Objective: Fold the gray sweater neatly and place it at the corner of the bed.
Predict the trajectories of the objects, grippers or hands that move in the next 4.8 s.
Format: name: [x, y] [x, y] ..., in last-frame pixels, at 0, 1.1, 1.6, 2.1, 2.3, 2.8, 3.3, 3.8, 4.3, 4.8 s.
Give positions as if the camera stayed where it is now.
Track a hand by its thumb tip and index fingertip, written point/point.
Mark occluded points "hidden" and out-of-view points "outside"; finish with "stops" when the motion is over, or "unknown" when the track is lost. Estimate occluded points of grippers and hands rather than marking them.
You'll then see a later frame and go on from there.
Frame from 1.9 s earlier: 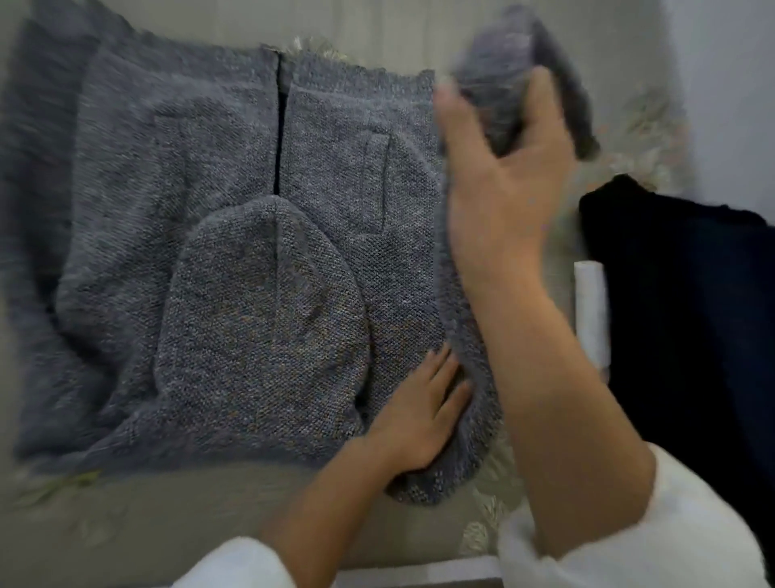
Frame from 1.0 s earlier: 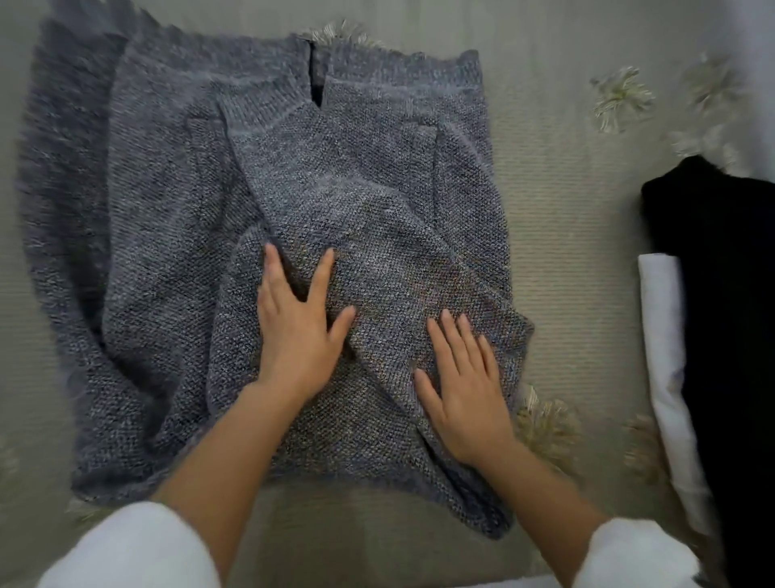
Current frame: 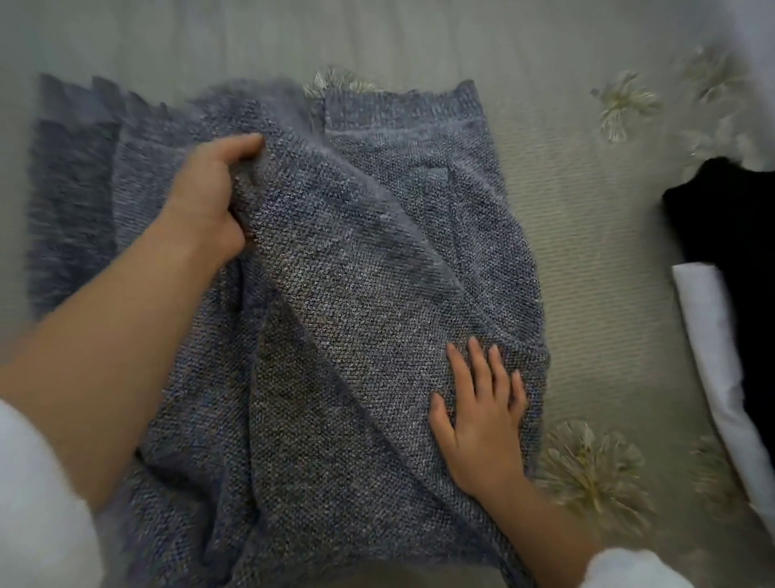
gray knit sweater: [327, 327] [305, 331] [244, 346] [266, 357] [280, 352] [273, 344] [316, 330] [329, 339] [324, 341] [299, 370]
left hand: [268, 144]/[278, 147] [92, 353]/[93, 353] outside [263, 473]/[255, 394] [268, 484]/[255, 402] [232, 455]/[205, 367] [298, 462]/[302, 393] [204, 445]/[214, 412] [173, 459]/[163, 398] outside/[251, 532]
right hand: [435, 392]/[449, 345] [189, 412]/[167, 349] [179, 435]/[130, 395] [189, 243]/[191, 257] [107, 331]/[162, 264] [327, 165]/[304, 157] [411, 150]/[421, 123] [403, 246]/[407, 236] [391, 268]/[418, 263] [347, 382]/[358, 306]

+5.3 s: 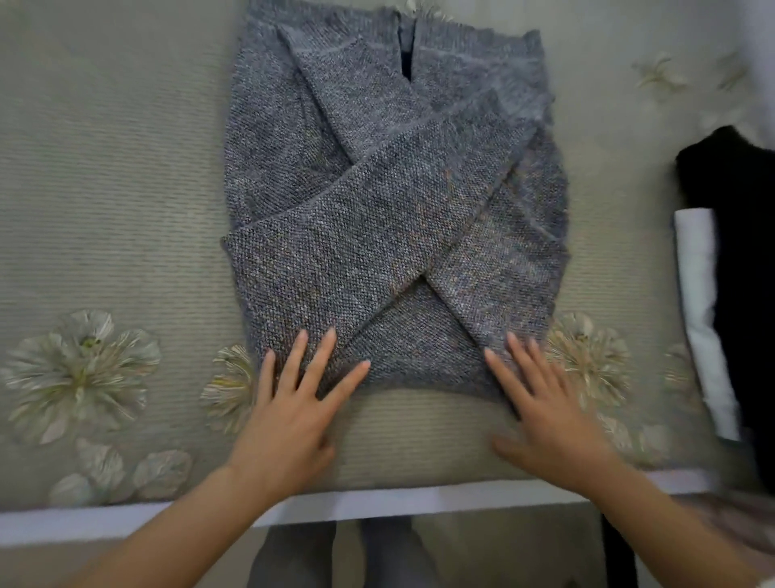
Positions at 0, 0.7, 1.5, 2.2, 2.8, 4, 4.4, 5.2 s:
gray knit sweater: [397, 212] [455, 330] [455, 381] [425, 299] [427, 257] [428, 320] [628, 389] outside
left hand: [319, 459]/[358, 368] [340, 512]/[385, 463] [292, 305]/[274, 284] [234, 213]/[222, 213] [329, 210]/[294, 175] [280, 318]/[246, 308] [439, 293]/[408, 256] outside
right hand: [485, 435]/[489, 348] [576, 495]/[530, 443] [582, 277]/[596, 223] [548, 223]/[553, 233] [504, 235]/[517, 197] [555, 316]/[569, 306] [757, 424]/outside outside

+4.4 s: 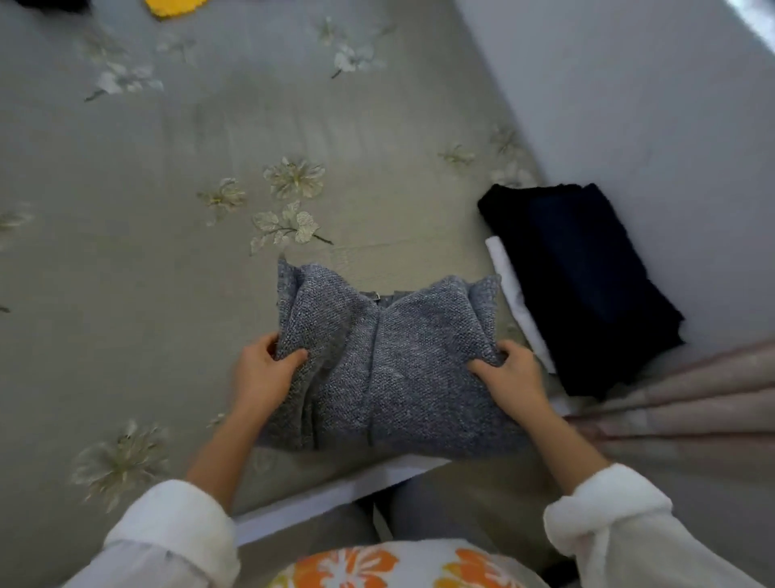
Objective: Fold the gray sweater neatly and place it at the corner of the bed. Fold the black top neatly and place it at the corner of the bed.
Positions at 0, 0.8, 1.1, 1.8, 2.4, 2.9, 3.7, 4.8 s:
gray knit sweater: [387, 364] [665, 231] [638, 260] [628, 255] [630, 254] [614, 257] hidden hidden
left hand: [305, 347]/[291, 332] [614, 140]/[615, 136] [607, 197]/[594, 176] [608, 239]/[584, 225] [604, 227]/[598, 203] [539, 270]/[529, 241] outside outside
right hand: [467, 361]/[478, 354] [717, 305]/[727, 304] [676, 334]/[682, 345] [627, 295]/[646, 294] [632, 291]/[670, 283] [598, 306]/[626, 282] outside outside

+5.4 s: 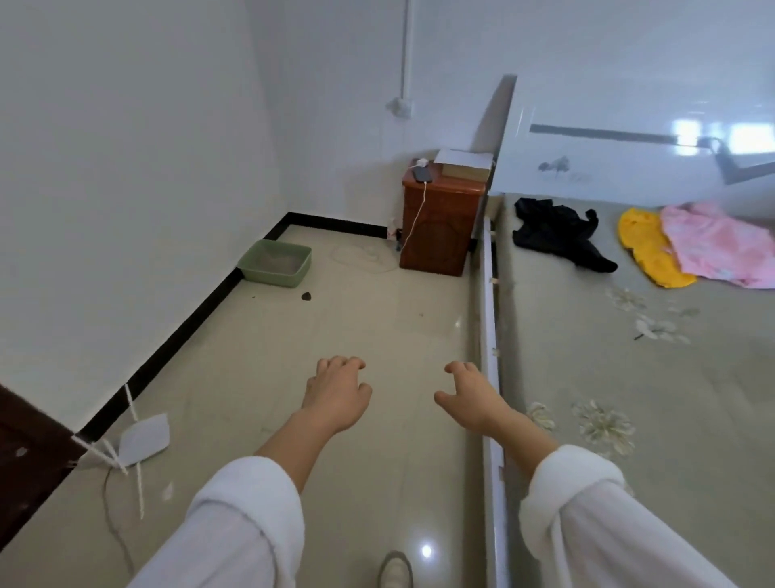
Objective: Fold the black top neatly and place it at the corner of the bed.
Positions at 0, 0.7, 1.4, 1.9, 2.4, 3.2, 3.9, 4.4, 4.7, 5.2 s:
black long-sleeved top: [559, 233] [559, 233] [559, 233] [559, 233] [555, 235] [578, 202] [660, 219] [697, 208] [715, 237] [752, 225]
left hand: [363, 377]/[361, 358] [456, 204]/[456, 200] [511, 186]/[511, 189] [521, 195]/[520, 199] [524, 206]/[517, 210] [562, 171]/[551, 166] [656, 156]/[665, 155] [720, 111]/[706, 116] [764, 129]/[765, 138] [694, 173]/[695, 171]
right hand: [436, 391]/[448, 366] [495, 220]/[506, 216] [541, 202]/[553, 205] [544, 210]/[552, 216] [513, 224]/[531, 236] [593, 195]/[594, 196] [723, 211]/[729, 208] outside outside outside

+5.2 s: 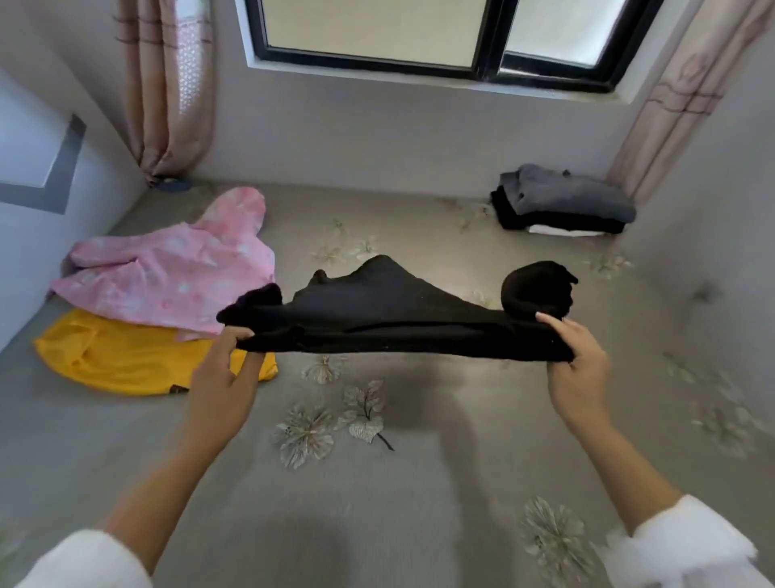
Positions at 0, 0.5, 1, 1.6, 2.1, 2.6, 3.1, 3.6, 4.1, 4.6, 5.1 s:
black long-sleeved top: [387, 315] [384, 443] [386, 465] [370, 470] [381, 466] [370, 470] [374, 474] [384, 465] [367, 460] [358, 467] [341, 463]
left hand: [260, 343]/[261, 343] [287, 556]/[293, 541] outside [487, 540]/[469, 497] [479, 484]/[455, 462] [446, 537]/[443, 520] [469, 587]/outside [301, 490]/[301, 480] [240, 442]/[246, 441] [243, 484]/[237, 469] [271, 471]/[270, 450]
right hand: [553, 358]/[538, 316] [496, 568]/[476, 529] outside [508, 439]/[509, 447] [444, 370]/[458, 354] [403, 428]/[406, 410] [464, 491]/[477, 489] [361, 501]/[358, 464] [336, 500]/[335, 464] [280, 429]/[281, 429] [271, 365]/[267, 378]

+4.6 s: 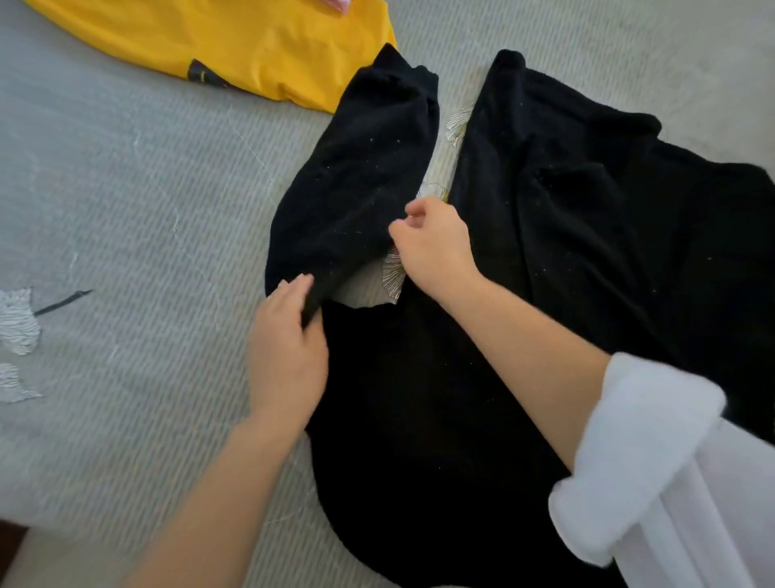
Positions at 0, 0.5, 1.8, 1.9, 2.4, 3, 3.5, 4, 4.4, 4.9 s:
black long-sleeved top: [533, 352] [524, 344] [595, 380] [593, 377] [591, 357] [600, 458] [566, 355] [566, 349] [566, 349] [577, 352]
left hand: [314, 302]/[304, 270] [388, 318]/[388, 268] [474, 414]/[470, 346] [470, 492]/[474, 412] [378, 524]/[421, 488] [462, 578]/[462, 576] [477, 210]/[443, 166] [543, 316]/[529, 258] [546, 364]/[528, 307] [587, 399]/[565, 328]
right hand: [397, 224]/[397, 225] [417, 62]/[394, 100] [617, 390]/[645, 330] [623, 493]/[641, 413] outside/[619, 545] outside [715, 271]/[727, 267] [642, 328]/[654, 285] [658, 371]/[672, 326] [720, 383]/[716, 374]

